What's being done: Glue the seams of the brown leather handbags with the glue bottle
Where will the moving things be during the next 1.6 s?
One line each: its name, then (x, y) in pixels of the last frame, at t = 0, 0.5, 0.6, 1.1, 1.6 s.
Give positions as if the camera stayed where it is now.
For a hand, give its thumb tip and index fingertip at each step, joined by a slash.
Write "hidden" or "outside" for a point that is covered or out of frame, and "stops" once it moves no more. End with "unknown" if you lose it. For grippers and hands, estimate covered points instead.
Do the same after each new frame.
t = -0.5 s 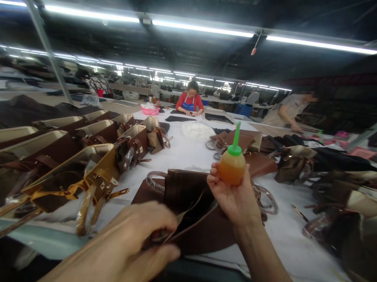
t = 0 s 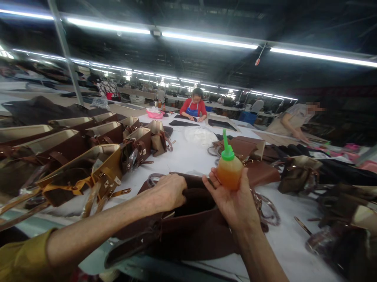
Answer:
brown leather handbag: (187, 218) (176, 208) (178, 210) (176, 206) (180, 205)
glue bottle with green nozzle: (229, 171) (217, 166) (219, 167) (219, 168) (218, 170)
left hand: (179, 200)/(180, 204) (128, 198)/(151, 173) (155, 201)/(184, 190) (175, 191)/(164, 180) (181, 181)/(183, 178)
right hand: (246, 167)/(226, 166) (231, 161)/(216, 160) (232, 161)/(217, 160) (233, 162)/(217, 162) (229, 164)/(217, 163)

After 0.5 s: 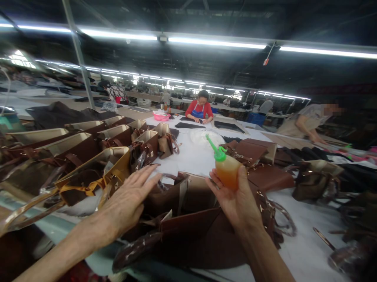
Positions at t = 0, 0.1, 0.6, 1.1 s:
left hand: (139, 201)/(160, 177) (166, 206)/(195, 195) (183, 195)/(172, 184) (188, 185)/(191, 181)

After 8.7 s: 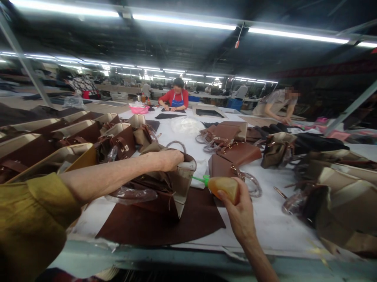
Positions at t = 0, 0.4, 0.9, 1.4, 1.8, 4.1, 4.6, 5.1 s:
brown leather handbag: (164, 185) (164, 185) (162, 184) (155, 202) (151, 207) hidden (143, 215) (139, 223)
glue bottle with green nozzle: (223, 189) (218, 193) (214, 200) (211, 203) (213, 206) hidden (214, 227) (209, 236)
left hand: (174, 170)/(178, 169) (175, 169)/(177, 169) (173, 174)/(174, 175) (168, 187)/(169, 188) (166, 191)/(168, 192) unknown
right hand: (222, 189)/(231, 179) (217, 193)/(225, 183) (212, 201)/(221, 191) (210, 203)/(218, 194) (212, 203)/(217, 198) unknown

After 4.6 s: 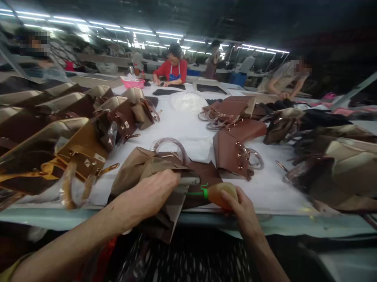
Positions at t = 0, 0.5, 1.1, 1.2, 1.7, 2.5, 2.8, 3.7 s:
brown leather handbag: (154, 188) (151, 195) (151, 198) stops
glue bottle with green nozzle: (222, 195) (219, 202) (218, 193) (219, 194) (219, 206) (219, 228) (222, 227) (221, 232)
left hand: (161, 187)/(176, 183) (162, 193)/(178, 187) (162, 194)/(177, 191) stops
right hand: (223, 189)/(222, 188) (221, 197)/(219, 195) (218, 189)/(222, 183) (220, 190)/(223, 185) (220, 200)/(219, 196) (220, 220)/(216, 214) (223, 220)/(219, 216) (222, 224)/(216, 225)

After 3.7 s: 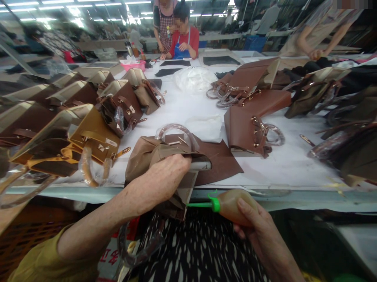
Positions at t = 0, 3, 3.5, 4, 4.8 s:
brown leather handbag: (164, 176) hidden hidden (187, 150) (182, 158)
glue bottle with green nozzle: (236, 206) hidden (257, 97) (245, 105) (261, 107)

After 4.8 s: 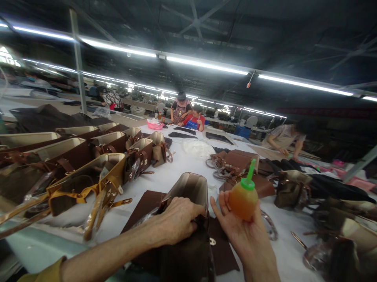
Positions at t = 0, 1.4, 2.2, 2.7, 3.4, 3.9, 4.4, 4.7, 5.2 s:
brown leather handbag: (184, 227) (177, 225) (180, 231) (180, 224) (181, 226) (183, 226) (177, 236) (172, 245) (171, 254)
glue bottle with green nozzle: (243, 199) (230, 193) (218, 188) (218, 189) (222, 189) (232, 192) (276, 228) (297, 256) (285, 254)
left hand: (193, 225)/(202, 223) (157, 205)/(171, 214) (161, 193)/(152, 185) (172, 195)/(158, 200) (165, 197)/(162, 194) (167, 183)/(166, 186) unknown
right hand: (255, 197)/(239, 192) (240, 184)/(224, 185) (230, 179)/(216, 178) (231, 182)/(217, 181) (232, 183)/(221, 181) (241, 186)/(225, 184) (289, 221)/(269, 213) (301, 257)/(292, 240) (284, 255)/(293, 235)

